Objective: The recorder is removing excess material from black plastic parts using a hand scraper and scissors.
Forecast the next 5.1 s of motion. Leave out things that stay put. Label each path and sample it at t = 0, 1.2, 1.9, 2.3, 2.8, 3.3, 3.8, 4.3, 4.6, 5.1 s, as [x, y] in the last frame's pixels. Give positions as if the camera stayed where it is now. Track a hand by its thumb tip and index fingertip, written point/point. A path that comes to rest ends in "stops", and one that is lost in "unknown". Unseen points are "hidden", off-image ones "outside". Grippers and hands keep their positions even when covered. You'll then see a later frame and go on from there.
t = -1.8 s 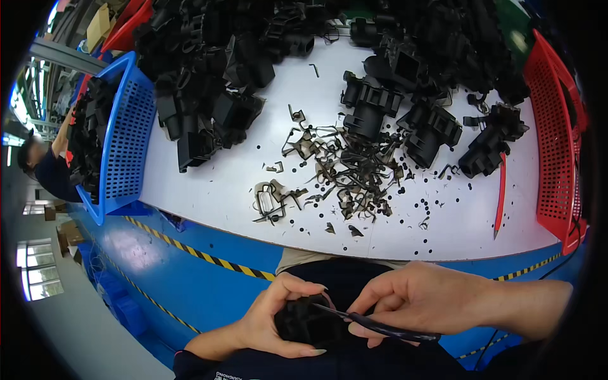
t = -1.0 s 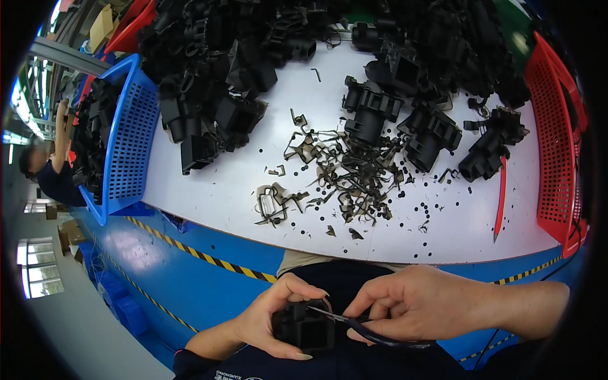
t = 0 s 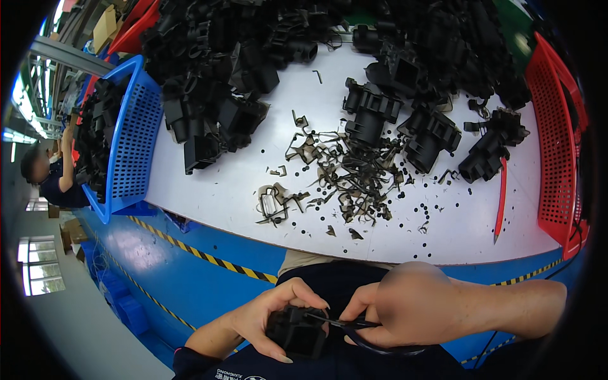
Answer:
black scissors: [369, 334] [532, 201] [529, 176] stops
red hand scraper: [502, 199] [502, 199] [504, 179] [468, 208] [482, 197] [491, 172] [513, 92] [422, 181] [359, 225] [373, 185]
black plastic housing: [297, 332] [296, 305] [312, 284] [303, 257] [296, 254] [292, 256] [283, 251] [315, 234] [326, 241] [300, 255]
black plastic housing: [487, 154] [487, 154] [487, 154] [487, 154] [484, 154] [473, 138] [463, 175] stops
left hand: [285, 362]/[322, 303] [287, 345]/[308, 250] [322, 320]/[301, 238] [307, 286]/[292, 209] [303, 275]/[287, 207] [286, 264]/[285, 206] [311, 283]/[261, 210] [288, 297]/[259, 243] [314, 285]/[307, 272] [317, 304]/[320, 282]
right hand: [355, 338]/[350, 326] [533, 207]/[536, 192] [514, 192]/[514, 182] [455, 235]/[474, 218] [479, 214]/[485, 187] [498, 187]/[498, 178] [527, 145]/[525, 116] [321, 254]/[311, 188] [316, 251]/[306, 192] [343, 201]/[350, 212]

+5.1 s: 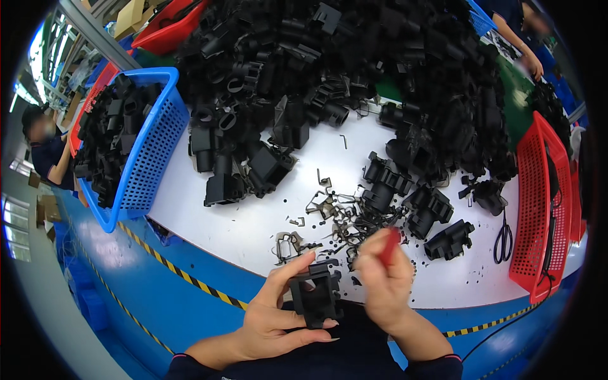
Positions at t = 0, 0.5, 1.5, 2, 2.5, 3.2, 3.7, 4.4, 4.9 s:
red hand scraper: [388, 249] [373, 317] [382, 318] [371, 325] [387, 310] [384, 320] [376, 323] [370, 328] [371, 326]
black plastic housing: [315, 295] [278, 276] [293, 275] [286, 275] [283, 273] [298, 279] [295, 276] [285, 279] [282, 282]
left hand: [326, 335]/[332, 317] [313, 314]/[302, 293] [323, 317]/[308, 291] [316, 318]/[300, 296] [311, 317]/[305, 297] [310, 325]/[313, 309] [315, 317]/[309, 297] [308, 318]/[297, 298] [313, 320]/[300, 297]
right hand: [360, 258]/[362, 265] [347, 312]/[331, 300] [347, 306]/[330, 298] [338, 309]/[324, 298] [350, 302]/[332, 294] [345, 310]/[329, 302] [341, 311]/[327, 302] [335, 310]/[320, 306] [338, 309]/[322, 302]

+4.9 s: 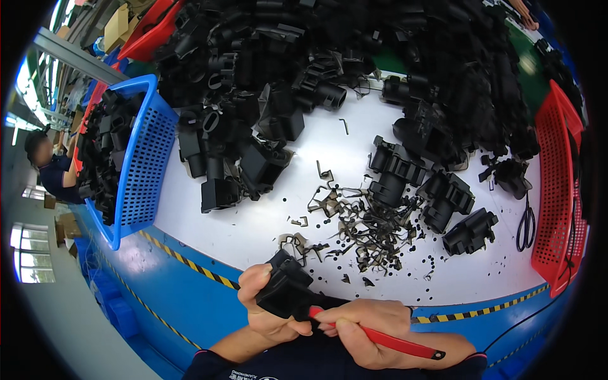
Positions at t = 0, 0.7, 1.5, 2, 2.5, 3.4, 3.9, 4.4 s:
red hand scraper: [378, 337] [385, 308] [368, 283] [397, 257] [421, 265] [421, 289] [351, 343] [493, 285]
black plastic housing: [286, 287] [301, 293] [315, 300] [219, 264] [240, 347] [61, 182] hidden hidden
left hand: [319, 326]/[307, 301] [306, 352]/[315, 327] [331, 340]/[322, 326] [258, 310]/[204, 247] [267, 350]/[225, 303] [68, 172]/[61, 162] [114, 259]/[99, 233] [382, 258]/[376, 182]
right hand: [343, 319]/[326, 311] [350, 306]/[328, 301] [336, 315]/[343, 292] [374, 267]/[366, 258] [400, 264]/[393, 261] [399, 301]/[393, 292] [362, 341]/[337, 334] [471, 275]/[481, 258]

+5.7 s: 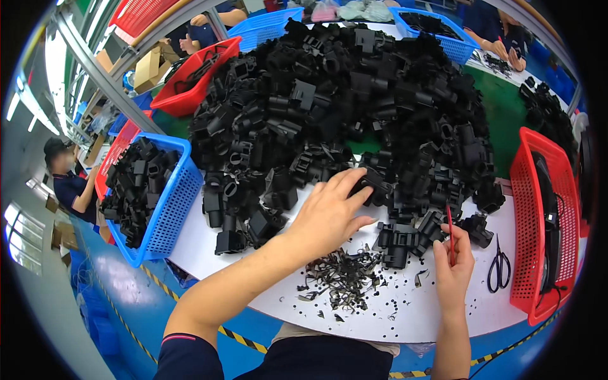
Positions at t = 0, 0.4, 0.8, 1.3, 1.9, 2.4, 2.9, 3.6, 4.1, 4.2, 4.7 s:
red hand scraper: [450, 237] [448, 237] [459, 231] [447, 246] [453, 241] [475, 241] [445, 291] [445, 264] [402, 250] [390, 248] [416, 257]
black plastic housing: [366, 186] [354, 203] [354, 203] [354, 203] [354, 203] [354, 203] [354, 203] [354, 203] [367, 199] [367, 194] [357, 198]
black plastic housing: hidden hidden hidden hidden [355, 125] [328, 176] [323, 275] [344, 129] hidden hidden hidden
left hand: [366, 221]/[370, 192] [262, 231]/[259, 206] [343, 112]/[340, 94] [355, 131]/[362, 119] [354, 132]/[354, 119] [291, 162]/[328, 147] [292, 252]/[330, 246] [352, 145]/[346, 103] [375, 226]/[378, 190] [375, 218]/[377, 185] [288, 248]/[274, 200]
right hand: [437, 245]/[444, 229] [433, 249]/[441, 231] [452, 241]/[439, 246] [444, 252]/[430, 254] [446, 248]/[434, 248] [457, 254]/[433, 261] [414, 292]/[392, 297] [433, 264]/[412, 268] [394, 269]/[414, 231] [387, 272]/[412, 229] [402, 272]/[423, 231]

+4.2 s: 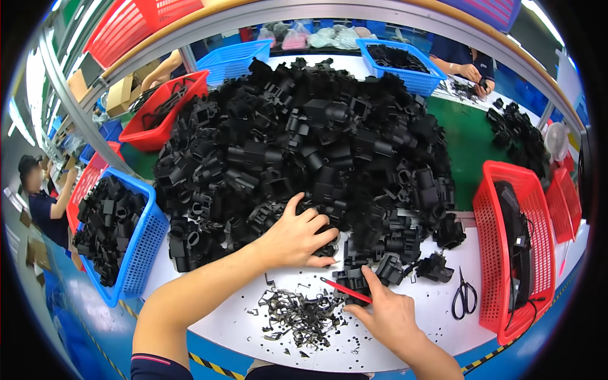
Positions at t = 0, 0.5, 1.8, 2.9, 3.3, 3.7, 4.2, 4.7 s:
red hand scraper: [348, 291] [372, 300] [312, 102] [369, 156] [463, 214] [486, 247] [488, 255] [482, 253]
black plastic housing: hidden hidden [194, 172] [224, 254] [223, 242] stops
left hand: [332, 264]/[333, 233] [251, 293]/[234, 252] [204, 192]/[181, 175] [242, 273]/[207, 222] [232, 268]/[203, 214] [291, 314]/[299, 288] [383, 297]/[405, 263] [360, 266]/[387, 250]
right hand: [346, 312]/[368, 272] [359, 313]/[377, 276] [315, 121]/[322, 132] [361, 181]/[359, 169] [453, 229]/[434, 227] [469, 255]/[457, 248] [474, 260]/[463, 257] [469, 259]/[459, 259]

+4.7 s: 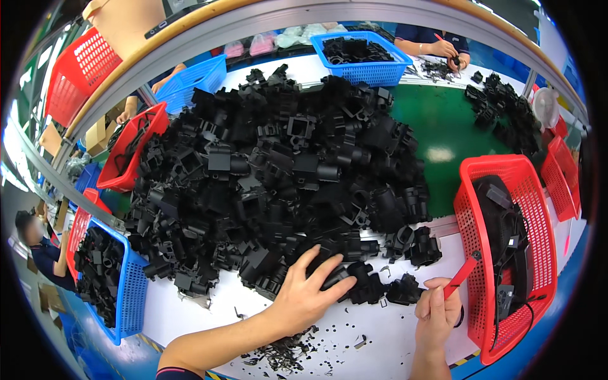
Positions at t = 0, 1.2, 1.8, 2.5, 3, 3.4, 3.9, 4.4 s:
red hand scraper: [460, 277] [445, 285] [442, 286] [434, 284] [438, 280] [438, 281] [434, 284] [378, 317]
black plastic housing: hidden hidden [300, 184] [321, 176] [347, 179] hidden hidden hidden
black plastic housing: hidden hidden hidden hidden hidden hidden [313, 165] [306, 326]
left hand: [323, 296]/[347, 282] [274, 208]/[288, 161] [296, 196]/[289, 171] [320, 200]/[327, 142] [337, 190]/[355, 166] [342, 101]/[327, 111] [304, 137]/[319, 141] [292, 299]/[309, 295]
right hand: [443, 287]/[431, 285] [425, 294]/[415, 290] [421, 294]/[413, 292] [416, 292]/[407, 290] [420, 288]/[413, 281] [420, 290]/[413, 284] [417, 291]/[406, 289] [341, 340]/[346, 311]

